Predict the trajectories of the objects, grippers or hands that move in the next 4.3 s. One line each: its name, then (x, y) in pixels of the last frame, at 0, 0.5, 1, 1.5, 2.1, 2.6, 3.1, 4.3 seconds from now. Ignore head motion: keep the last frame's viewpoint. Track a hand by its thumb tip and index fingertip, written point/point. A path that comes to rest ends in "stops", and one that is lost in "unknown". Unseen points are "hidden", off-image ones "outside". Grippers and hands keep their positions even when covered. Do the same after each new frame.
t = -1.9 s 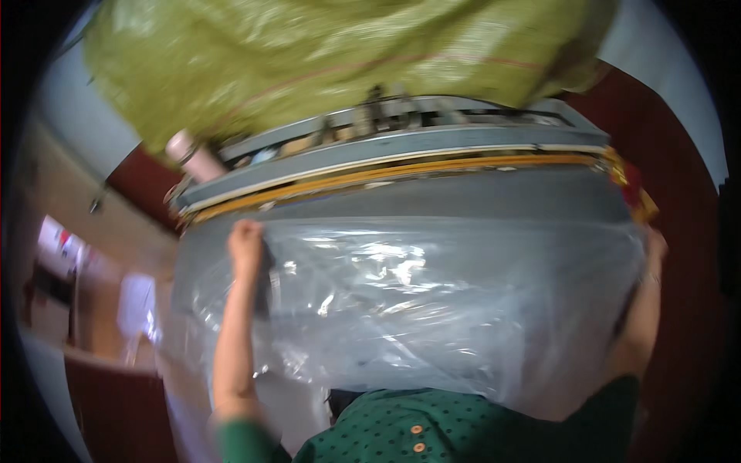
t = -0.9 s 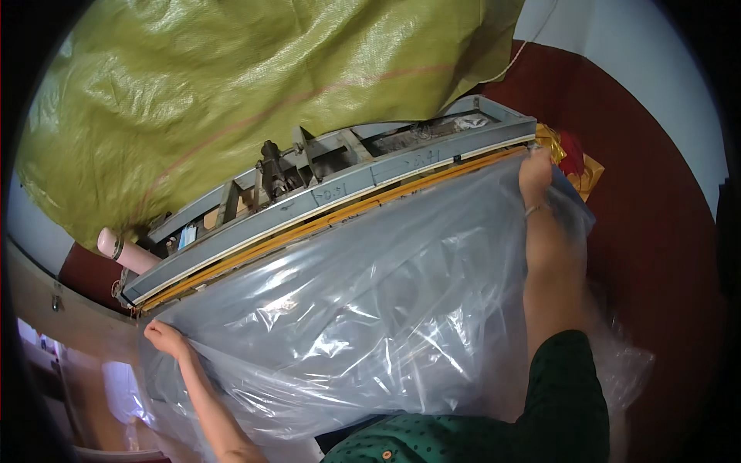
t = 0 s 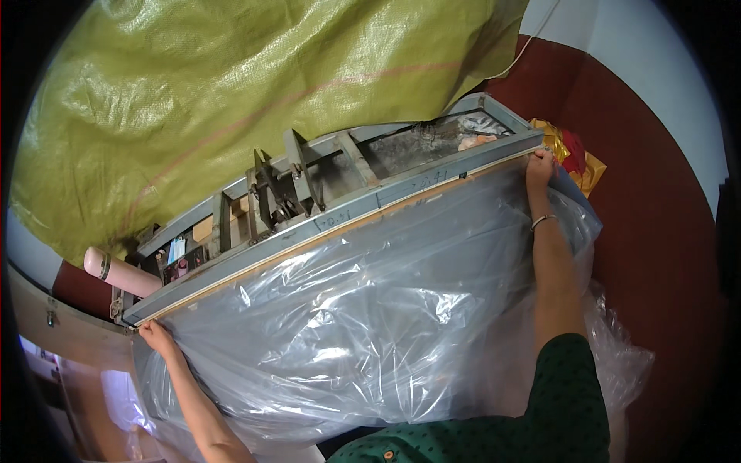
clear plastic bag: (370, 313) (342, 336) (309, 387) (430, 290) (426, 331) (392, 345) (341, 389) (355, 389)
left hand: (149, 319)/(150, 322) (150, 335)/(149, 334) (154, 384)/(142, 377) (312, 437)/(291, 419) (273, 425)/(278, 427) (308, 428)/(311, 414) (129, 442)/(129, 434) (169, 374)/(160, 372)
right hand: (532, 150)/(537, 149) (473, 123)/(476, 117) (255, 336)/(261, 328) (566, 197)/(569, 197) (559, 190)/(565, 192) (557, 186)/(562, 189) (553, 183)/(562, 189) (609, 226)/(608, 232)

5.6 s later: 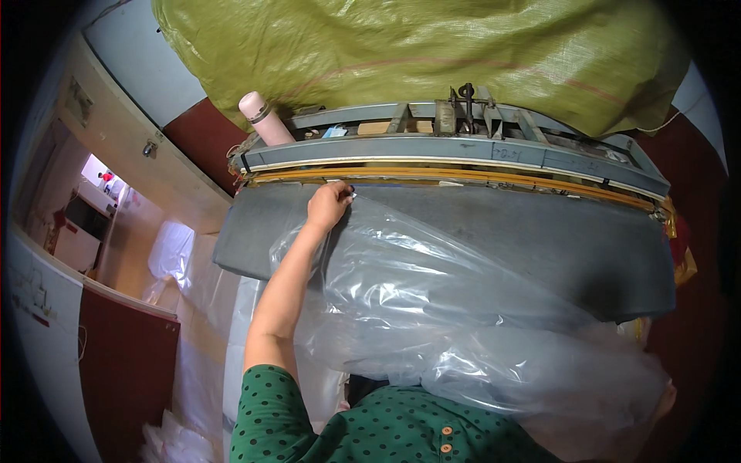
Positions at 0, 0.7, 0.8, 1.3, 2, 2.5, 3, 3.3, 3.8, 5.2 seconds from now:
clear plastic bag: (452, 330) (482, 291) (477, 281) (477, 271) (471, 272) (469, 276) (431, 287) (402, 291) (409, 291) (595, 428)
left hand: (352, 200)/(346, 195) (242, 198)/(242, 200) (241, 194)/(241, 197) (251, 178)/(251, 184) (250, 180)/(248, 182) (246, 179)/(246, 183) (230, 199)/(234, 202) (229, 211)/(229, 209) (237, 209)/(240, 207) (501, 383)/(514, 370)
right hand: (672, 379)/(668, 384) (657, 226)/(656, 231) (653, 214)/(653, 221) (650, 206)/(651, 213) (657, 215)/(659, 218) (659, 215)/(662, 216) (549, 366)/(559, 338) (500, 365)/(505, 328) (525, 326)/(522, 316) unknown

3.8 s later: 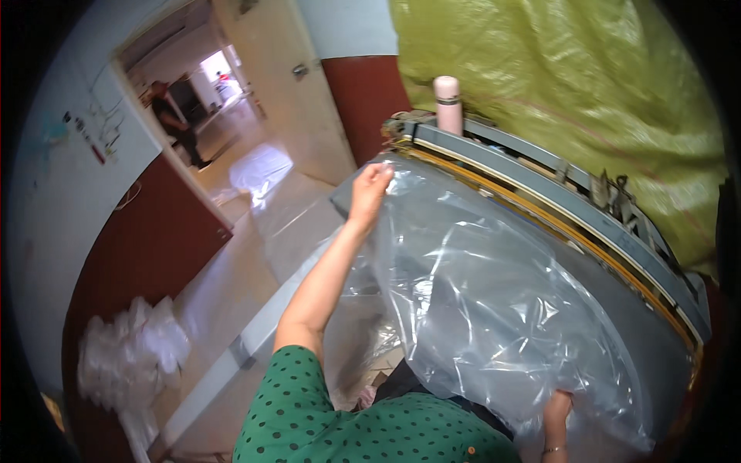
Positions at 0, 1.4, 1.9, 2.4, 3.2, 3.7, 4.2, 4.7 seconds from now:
clear plastic bag: (492, 318) outside outside outside stops
left hand: (390, 171)/(391, 170) (519, 435)/(533, 428) (474, 350)/(479, 344) (473, 366)/(487, 357) (373, 306)/(377, 305) (467, 356)/(467, 354) (462, 343)/(463, 341) (461, 341)/(462, 340)

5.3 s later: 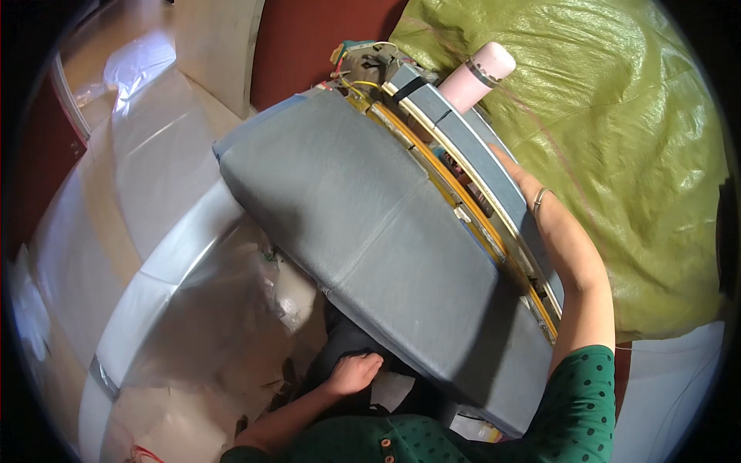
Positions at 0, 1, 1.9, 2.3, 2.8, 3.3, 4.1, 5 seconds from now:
clear plastic sheet: (179, 284) (179, 284) (179, 284) (179, 284) (208, 269) (223, 375) (372, 394) (428, 349)
left hand: (379, 364)/(378, 362) (361, 349)/(363, 347) (153, 328)/(143, 305) (197, 275)/(194, 255) (196, 237)/(195, 236) (356, 397)/(349, 398) (624, 447)/(625, 444) (269, 2)/outside
right hand: (476, 136)/(458, 152) (522, 131)/(529, 115) (495, 344)/(498, 340) (499, 343)/(501, 341) (498, 345)/(502, 344) (419, 392)/(450, 352) (423, 437)/(419, 427) (559, 413)/(557, 412)

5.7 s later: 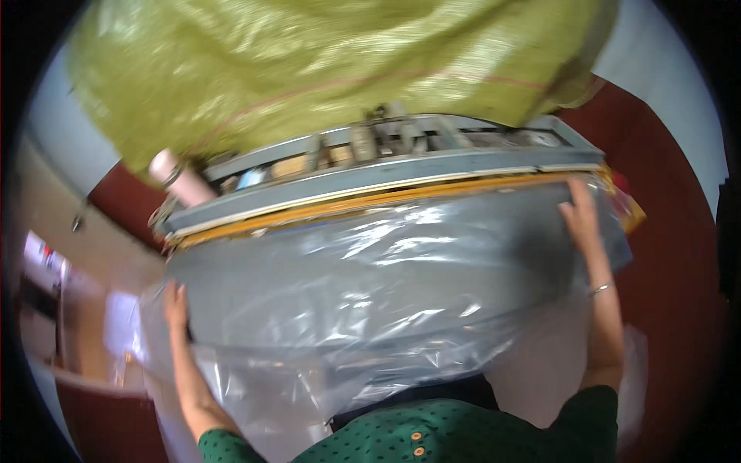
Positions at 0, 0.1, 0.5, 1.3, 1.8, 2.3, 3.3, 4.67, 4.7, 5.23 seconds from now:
clear plastic sheet: (382, 301) (390, 299) (410, 302) (330, 330) (441, 336) stops
clear plastic sheet: outside outside outside outside outside outside (280, 350) (450, 333) stops
left hand: (182, 289)/(174, 282) (170, 295)/(163, 288) (186, 290)/(173, 283) (166, 346)/(156, 338) outside outside (101, 267)/(102, 266) (312, 285)/(300, 284) (312, 287)/(300, 285) (291, 350)/(289, 347)
right hand: (566, 203)/(572, 181) (567, 226)/(578, 212) (584, 226)/(594, 211) (558, 206)/(567, 191) (548, 173)/(553, 155) (527, 163)/(527, 148) (572, 257)/(574, 258) (584, 223)/(589, 229) (584, 224)/(590, 231) (585, 218)/(590, 220)

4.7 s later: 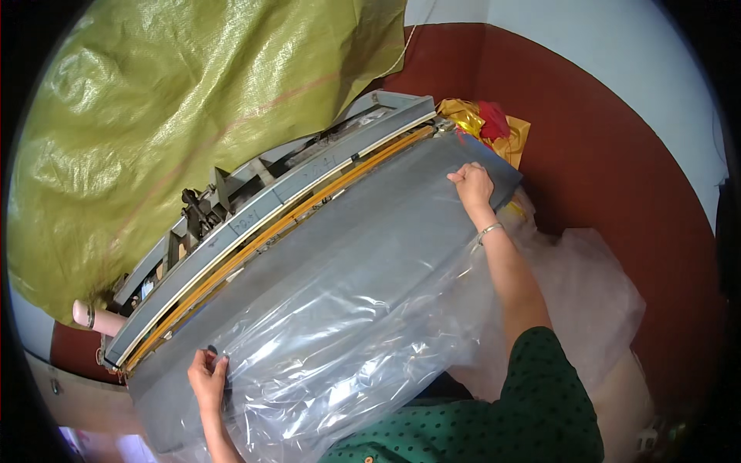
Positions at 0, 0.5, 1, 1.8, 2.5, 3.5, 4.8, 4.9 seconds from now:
clear plastic sheet: (347, 341) (347, 341) (347, 341) (301, 385) (304, 345) (305, 331) (274, 389) (288, 382)
clear plastic sheet: (353, 347) (347, 348) (261, 415) (298, 374) (299, 335) (295, 319) (265, 382) (280, 373)
left hand: (224, 360)/(214, 362) (234, 418)/(232, 416) (122, 462)/outside (176, 388)/(166, 379) (120, 392)/(125, 392) (133, 369)/(133, 369) (225, 404)/(223, 403) (245, 421)/(243, 419)
right hand: (452, 175)/(461, 178) (451, 168)/(458, 167) (469, 152)/(476, 151) (518, 144)/(518, 145) (474, 134)/(477, 133) (443, 126)/(445, 125) (307, 242)/(312, 240) (368, 191)/(373, 190)

